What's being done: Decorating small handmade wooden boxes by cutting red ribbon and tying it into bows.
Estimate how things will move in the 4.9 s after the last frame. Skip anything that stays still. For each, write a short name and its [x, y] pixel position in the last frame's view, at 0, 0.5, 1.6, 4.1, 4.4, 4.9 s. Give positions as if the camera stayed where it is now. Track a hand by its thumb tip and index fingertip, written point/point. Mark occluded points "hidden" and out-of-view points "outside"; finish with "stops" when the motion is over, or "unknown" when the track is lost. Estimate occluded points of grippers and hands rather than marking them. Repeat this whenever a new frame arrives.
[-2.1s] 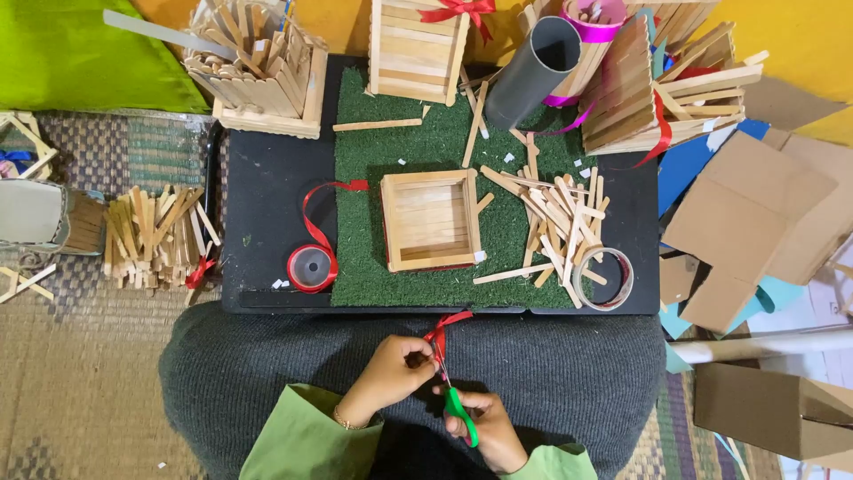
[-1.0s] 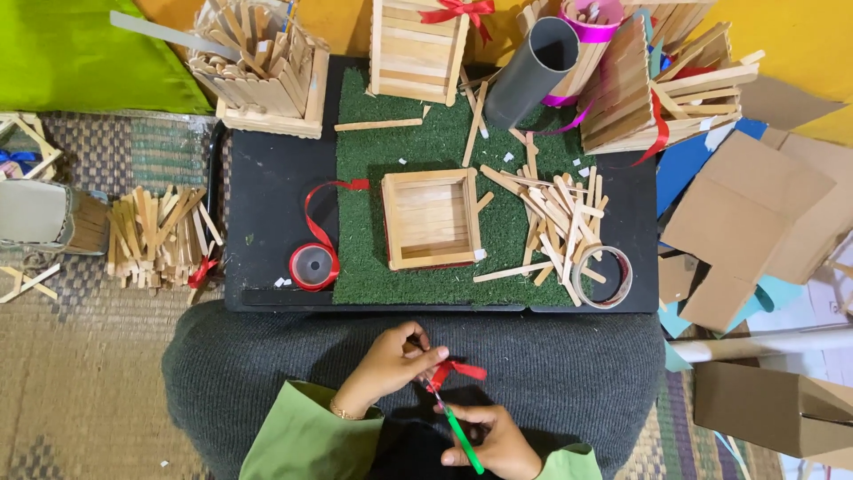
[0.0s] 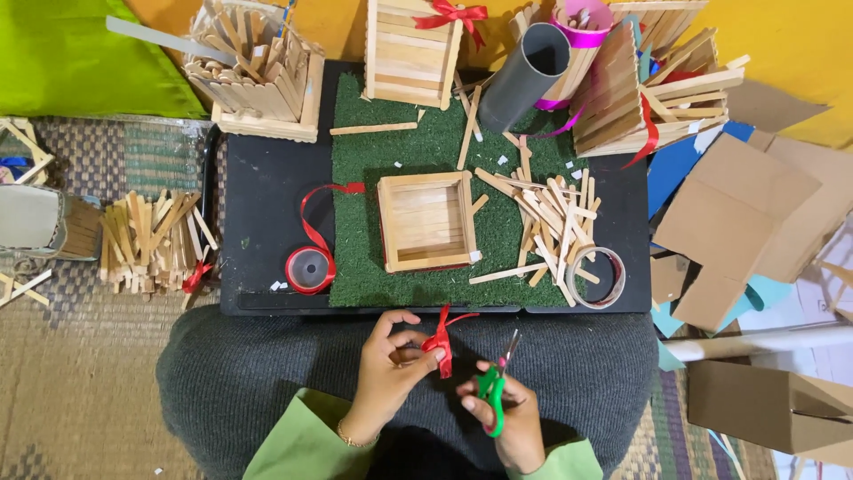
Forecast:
red ribbon bow: [439, 343] [437, 344] [445, 275] [438, 346] stops
green-handled scissors: [496, 377] [489, 364] [507, 342] [467, 413] stops
left hand: [443, 355]/[420, 326] [441, 356]/[415, 330] [447, 290]/[417, 256] [451, 360]/[406, 325] stops
right hand: [462, 403]/[474, 366] [454, 383]/[466, 350] [505, 375]/[471, 345] [460, 418]/[437, 396] [459, 430]/[439, 395] [468, 435]/[447, 396]

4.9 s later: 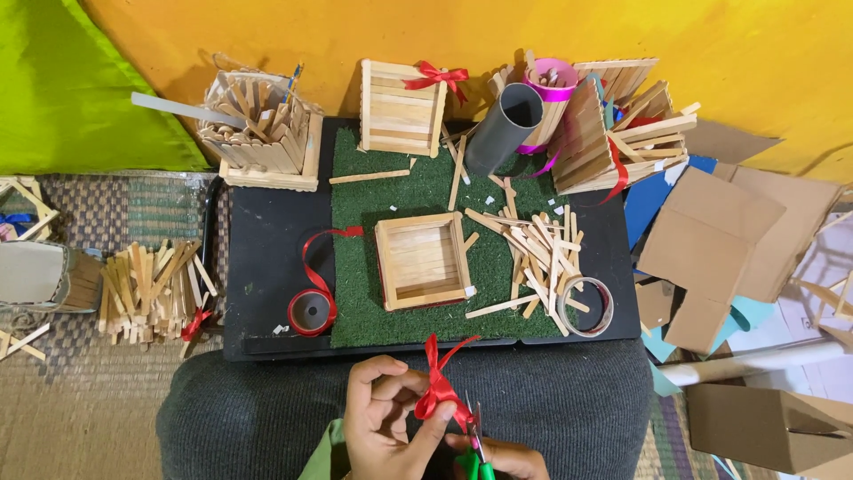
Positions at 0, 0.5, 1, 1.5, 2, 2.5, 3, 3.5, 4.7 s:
red ribbon bow: [439, 389] [441, 391] [441, 389] [429, 385] [437, 384] [431, 376] [412, 366] [425, 372] [410, 372]
green-handled scissors: [477, 452] [472, 453] [472, 453] [473, 455] [468, 449] [466, 438] [469, 428] [514, 383] [504, 389]
left hand: [451, 405]/[408, 372] [455, 406]/[412, 376] [455, 405]/[412, 373] [442, 401]/[399, 369] [450, 401]/[408, 369] [444, 390]/[403, 360] [423, 380]/[383, 352] [439, 390]/[399, 359] [424, 387]/[386, 359]
right hand: [475, 479]/[452, 440] [482, 472]/[446, 436] [483, 475]/[454, 440] [472, 475]/[447, 440] [473, 466]/[444, 431] [469, 468]/[440, 423] [469, 430]/[444, 418] [469, 414]/[485, 363] [452, 420]/[466, 366]

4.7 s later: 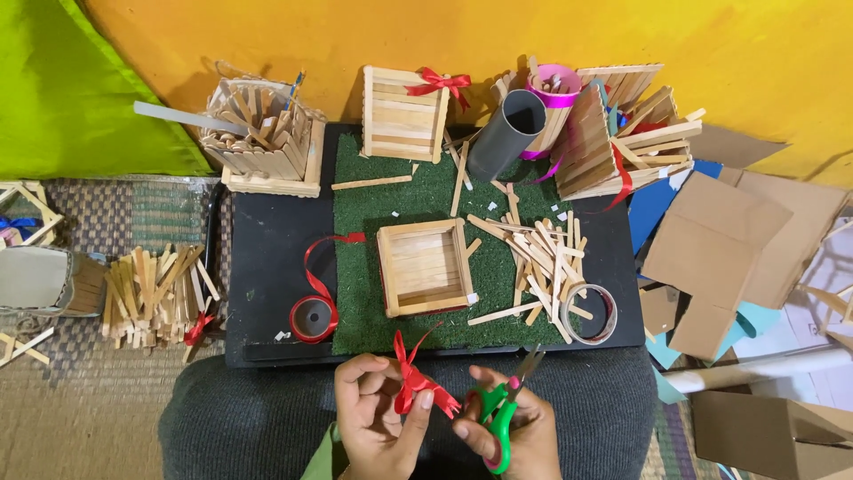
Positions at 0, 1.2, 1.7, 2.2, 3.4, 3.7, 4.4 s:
red ribbon bow: [413, 380] [432, 374] [433, 377] [432, 379] [429, 381] [429, 380] [416, 371]
green-handled scissors: [508, 396] [468, 452] [465, 451] [463, 455] [459, 457] [458, 457] [454, 470]
left hand: [427, 395]/[389, 367] [440, 391]/[402, 347] [442, 394]/[416, 344] [443, 394]/[431, 349] [441, 393]/[436, 351] [441, 394]/[438, 351] [427, 386]/[416, 343]
right hand: [455, 427]/[469, 372] outside/[442, 454] outside/[438, 455] outside/[438, 464] outside/[437, 474] outside/[438, 475] outside/[432, 477]

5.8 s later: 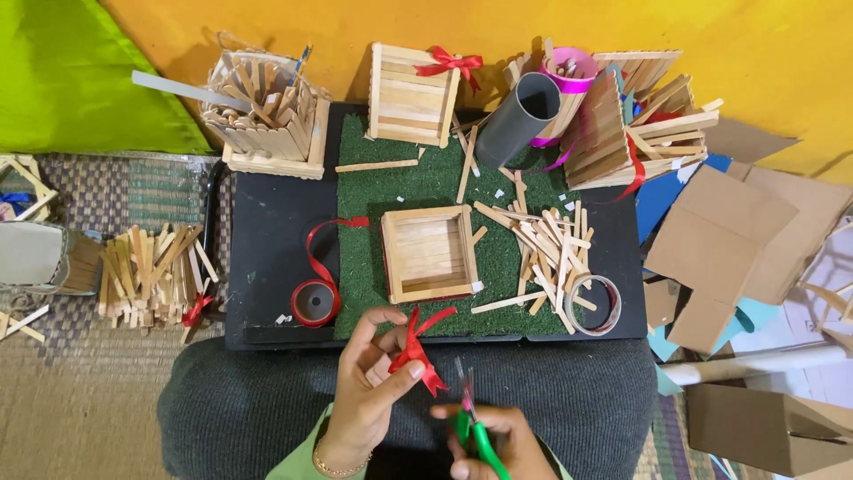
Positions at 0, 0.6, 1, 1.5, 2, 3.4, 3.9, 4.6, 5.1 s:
red ribbon bow: [413, 351] [424, 353] [430, 355] [431, 356] [415, 350] [426, 354] [425, 353] [423, 350] [418, 348]
green-handled scissors: [469, 416] [461, 424] [463, 423] [464, 422] [467, 427] [462, 443] [464, 449] [486, 435] [466, 414]
left hand: [423, 365]/[406, 322] [435, 365]/[412, 333] [441, 371]/[419, 334] [442, 370]/[420, 334] [424, 363]/[403, 325] [434, 371]/[420, 325] [434, 368]/[418, 323] [431, 365]/[417, 322] [429, 365]/[406, 321]
right hand: [450, 467]/[432, 415] [444, 475]/[426, 420] [447, 474]/[428, 419] [446, 472]/[430, 423] [452, 478]/[430, 426] outside/[433, 459] outside/[436, 465] [461, 467]/[454, 456] [433, 425]/[473, 377]

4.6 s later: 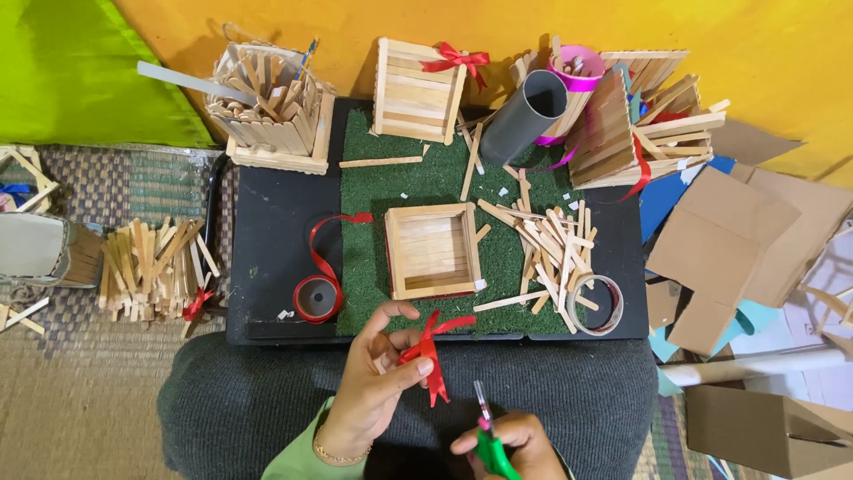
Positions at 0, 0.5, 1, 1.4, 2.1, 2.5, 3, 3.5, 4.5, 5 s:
red ribbon bow: [425, 348] [420, 346] [423, 347] [424, 345] [406, 293] [395, 256] [365, 271] stops
green-handled scissors: [486, 433] [466, 412] [464, 406] [468, 410] [516, 401] [502, 384] [490, 375] [486, 388] [456, 370] [454, 366]
left hand: [433, 363]/[419, 320] [430, 363]/[408, 319] [433, 365]/[411, 321] [431, 360]/[410, 320] [417, 313]/[380, 280] [401, 281]/[373, 259] [497, 386]/[499, 357] [482, 378]/[477, 382] [454, 365]/[460, 368] [452, 359]/[457, 364]
right hand: [461, 465]/[454, 454] [433, 423]/[475, 376] [437, 409]/[472, 373] [439, 405]/[469, 380] [482, 412]/[509, 372] [473, 403]/[483, 362] [461, 407]/[488, 350] [500, 428]/[470, 374] [717, 156]/[685, 166] [688, 156]/[686, 156]

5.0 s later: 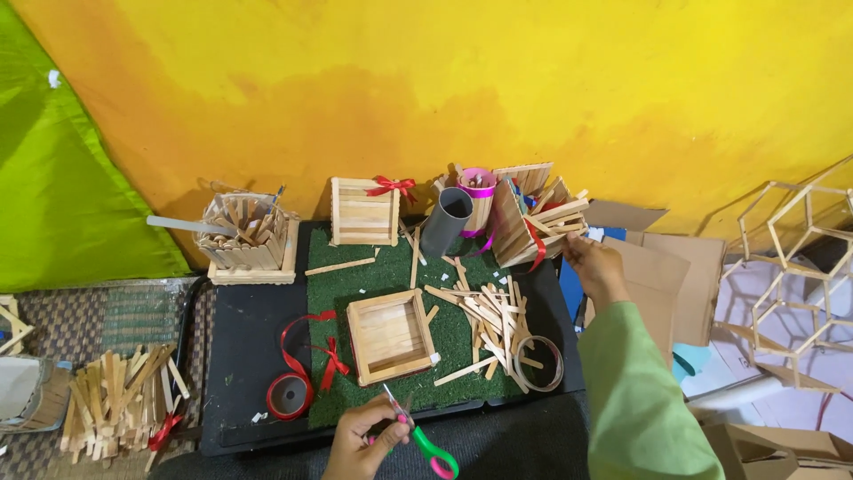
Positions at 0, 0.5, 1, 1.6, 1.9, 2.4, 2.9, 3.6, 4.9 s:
green-handled scissors: [413, 431] [415, 422] [418, 416] [405, 400] [412, 409] [409, 411] [414, 413] [405, 398] [405, 419]
left hand: [410, 423]/[417, 430] [411, 415]/[412, 427] [416, 417]/[422, 407] [401, 399]/[404, 392] [408, 404]/[410, 396] [403, 411]/[400, 419] [412, 409]/[413, 401] [420, 415]/[408, 390] [415, 415]/[410, 426]
right hand: [571, 233]/[571, 234] [566, 273]/[562, 279] [434, 399]/[437, 401] [462, 378]/[466, 378] [425, 394]/[428, 392] [417, 387]/[417, 388] [446, 373]/[442, 360] [433, 413]/[480, 356] [428, 406]/[427, 409]

